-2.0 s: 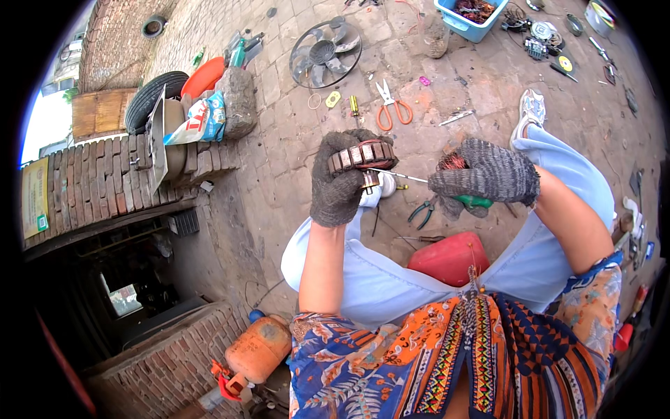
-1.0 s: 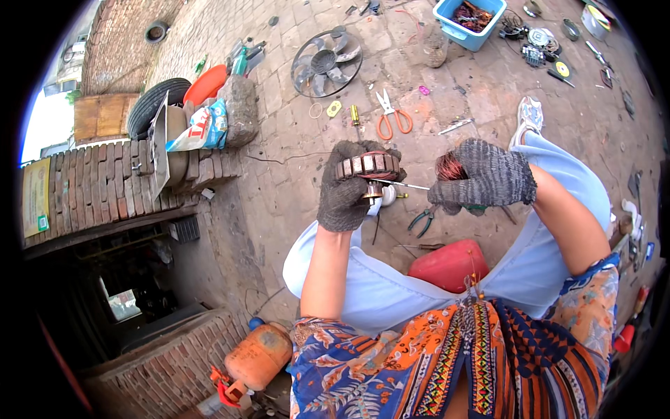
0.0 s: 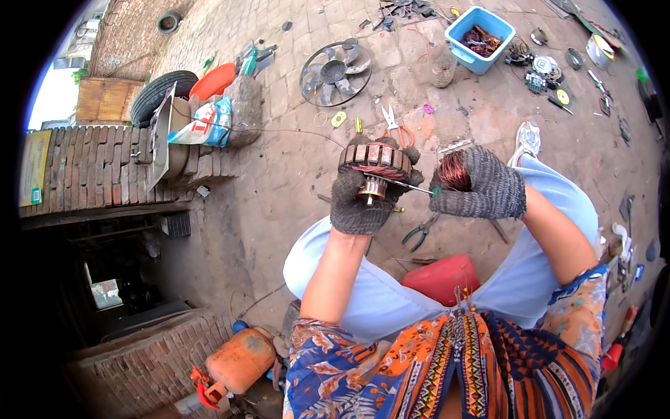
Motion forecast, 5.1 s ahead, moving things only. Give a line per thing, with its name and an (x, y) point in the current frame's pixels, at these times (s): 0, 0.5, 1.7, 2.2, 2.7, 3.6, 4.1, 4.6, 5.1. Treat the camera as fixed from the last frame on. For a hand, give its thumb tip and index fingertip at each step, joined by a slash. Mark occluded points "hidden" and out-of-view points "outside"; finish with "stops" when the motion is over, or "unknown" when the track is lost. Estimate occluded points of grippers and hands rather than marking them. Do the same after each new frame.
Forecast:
copper-wound motor armature: (375, 167) (373, 132) (360, 86) (359, 90) (395, 114) (406, 136) (429, 147) (427, 145) (421, 142)
green-handled screwdriver: (434, 193) (436, 155) (430, 127) (438, 137) (461, 133) (435, 150) (488, 115) (504, 108) (498, 109)
coil of copper wire: (453, 171) (462, 137) (465, 121) (466, 128) (487, 115) (473, 123) (541, 77) (563, 97) (556, 95)
left hand: (349, 174)/(375, 138) (346, 128)/(368, 105) (337, 91)/(337, 61) (354, 95)/(345, 76) (394, 113)/(395, 95) (395, 127)/(395, 118) (393, 124)/(425, 123) (448, 170)/(429, 135) (434, 160)/(424, 139)
right hand: (440, 201)/(445, 189) (434, 171)/(447, 159) (436, 137)/(436, 150) (440, 144)/(448, 161) (441, 152)/(442, 129) (443, 170)/(441, 137) (520, 99)/(491, 91) (523, 74)/(512, 74) (506, 81)/(503, 75)

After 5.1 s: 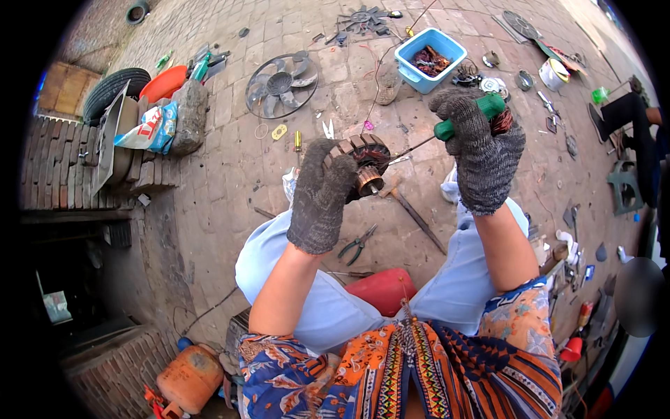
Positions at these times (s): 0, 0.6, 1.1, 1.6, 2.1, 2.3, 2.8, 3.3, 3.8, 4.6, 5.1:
copper-wound motor armature: (362, 161) (362, 161) (359, 169) (369, 170) (371, 162) (358, 156) (354, 151) (356, 151) (343, 148) (338, 157) (340, 156)
green-handled screwdriver: (441, 132) (428, 151) (421, 145) (425, 126) (447, 111) (445, 129) (429, 126) (452, 126) (418, 125) hidden hidden
coil of copper wire: (500, 119) (498, 134) (459, 134) (462, 119) (480, 107) (503, 103) (501, 113) (493, 118) (446, 107) (394, 140) (388, 133)
left hand: (374, 179)/(364, 158) (348, 156)/(354, 145) (361, 159)/(358, 149) (356, 159)/(361, 150) (338, 148)/(363, 142) (329, 148)/(346, 139) (326, 150)/(331, 138) (337, 153)/(334, 140) (333, 146)/(335, 129) (305, 142)/(344, 129) (308, 144)/(347, 131)
right hand: (452, 106)/(449, 99) (432, 144)/(434, 124) (390, 157)/(409, 132) (394, 143)/(421, 120) (419, 115)/(437, 101) (439, 101)/(450, 96) (440, 109)/(443, 91) (420, 124)/(433, 110) (393, 132)/(420, 121) (366, 158)/(356, 140) (364, 162)/(363, 141)

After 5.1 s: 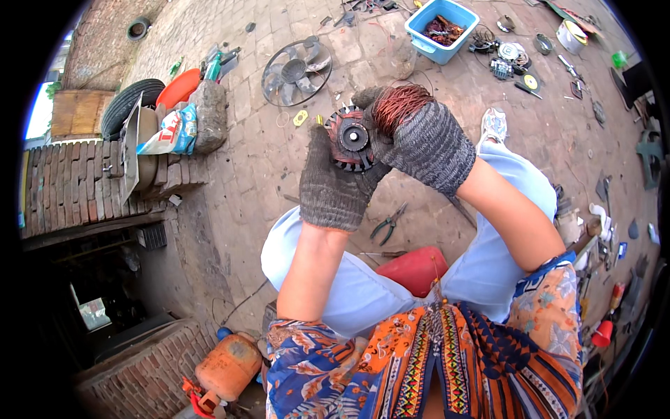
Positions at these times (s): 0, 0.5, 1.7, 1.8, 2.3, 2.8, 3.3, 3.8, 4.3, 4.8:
copper-wound motor armature: (352, 137) (356, 133) (360, 98) (366, 97) (363, 112) (362, 117) (370, 115) (368, 119) (368, 125) (366, 124)
coil of copper wire: (400, 108) (405, 115) (418, 82) (423, 79) (419, 81) (419, 82) (426, 80) stops
left hand: (317, 129)/(356, 111) (332, 121)/(357, 105) (327, 93)/(355, 76) (327, 90)/(360, 77) (319, 90)/(369, 85) (306, 96)/(370, 91) (321, 100)/(364, 86) (337, 114)/(359, 86) (320, 114)/(370, 92) (316, 115)/(363, 93)
right hand: (379, 141)/(375, 119) (384, 140)/(385, 126) (384, 99)/(391, 100) (389, 95)/(392, 99) (384, 100)/(390, 96) (386, 102)/(389, 105) (396, 99)/(388, 99) (395, 96)/(390, 94) (392, 101)/(391, 100) (394, 95)/(390, 97)

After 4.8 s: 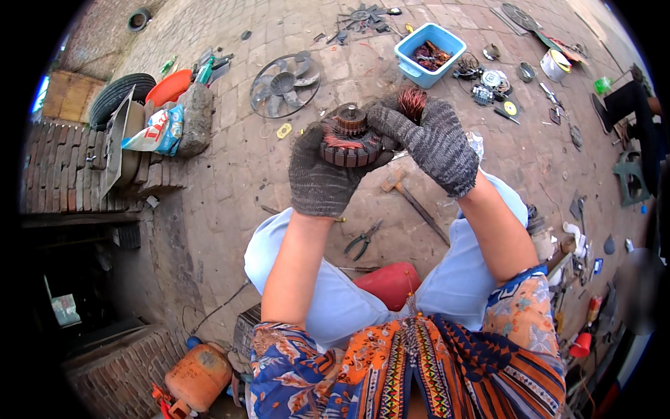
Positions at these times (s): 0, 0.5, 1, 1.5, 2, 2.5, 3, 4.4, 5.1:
copper-wound motor armature: (351, 139) (340, 145) (342, 141) (352, 146) (352, 140) (349, 139) (351, 138) (220, 186) (236, 234)
green-handled screwdriver: hidden hidden hidden hidden hidden hidden hidden (280, 165) (299, 136)
coil of copper wire: (411, 103) (400, 130) (436, 103) (405, 110) (411, 109) (409, 110) (408, 109) (395, 194) (351, 152)
left hand: (305, 127)/(351, 110) (325, 130)/(334, 110) (315, 132)/(330, 104) (319, 133)/(346, 116) (315, 130)/(349, 116) (309, 131)/(353, 117) (307, 132)/(349, 117) (205, 184)/(221, 181) (223, 213)/(238, 205)
right hand: (380, 114)/(376, 115) (367, 152)/(349, 134) (389, 113)/(387, 95) (370, 127)/(364, 123) (378, 126)/(375, 120) (377, 124)/(375, 122) (377, 121)/(375, 119) (383, 198)/(387, 202) (338, 163)/(346, 158)

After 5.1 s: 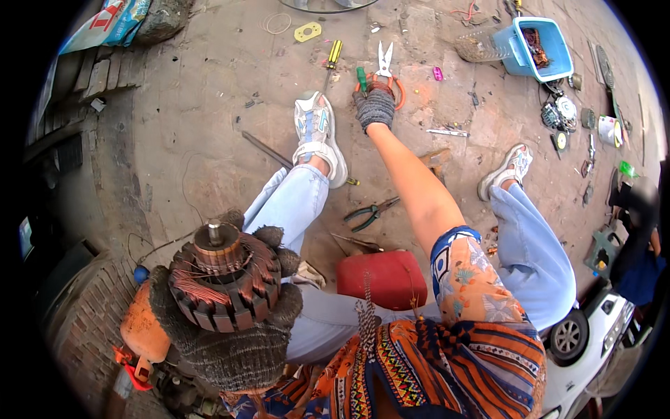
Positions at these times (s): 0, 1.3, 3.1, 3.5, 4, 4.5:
copper-wound motor armature: (224, 278) (466, 296) (478, 334) (476, 319) (468, 298) (472, 299)
green-handled screwdriver: (362, 82) (506, 396) outside stops
coil of copper wire: (379, 87) (535, 296) (526, 335) (523, 336) (524, 331) (518, 327)
left hand: (190, 220)/(222, 210) (439, 269)/(503, 258) (462, 398)/(502, 239) (452, 374)/(501, 236) (432, 335)/(493, 228) (437, 333)/(501, 231)
right hand: (358, 94)/(369, 91) (508, 302)/(502, 262) (506, 347)/(479, 342) (504, 347)/(477, 342) (504, 343)/(476, 340) (504, 338)/(475, 336)

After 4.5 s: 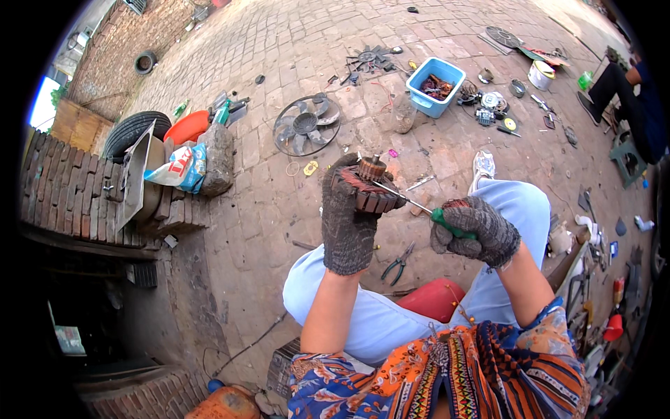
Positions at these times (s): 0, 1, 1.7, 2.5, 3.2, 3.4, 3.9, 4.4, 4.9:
copper-wound motor armature: (368, 186) (371, 191) (366, 196) (371, 187) (346, 188) (342, 184) (345, 184) stops
green-handled screwdriver: (435, 215) (422, 223) (416, 223) (416, 223) (418, 228) (418, 230) (405, 229) stops
coil of copper wire: (454, 204) (451, 218) (452, 217) (451, 222) (453, 221) (449, 222) (440, 226) hidden hidden
left hand: (338, 184)/(357, 160) (331, 182)/(362, 172) (328, 180)/(354, 187) (333, 178)/(355, 188) (305, 183)/(343, 157) (298, 184)/(339, 156) (316, 176)/(336, 161) (323, 179)/(333, 166) (332, 183)/(326, 155)
right hand: (445, 214)/(441, 236) (426, 229)/(424, 242) (418, 238)/(418, 223) (417, 235)/(418, 230) (424, 238)/(423, 247) (428, 236)/(421, 251) (411, 236)/(411, 250) (412, 256)/(396, 241) (415, 244)/(401, 250)

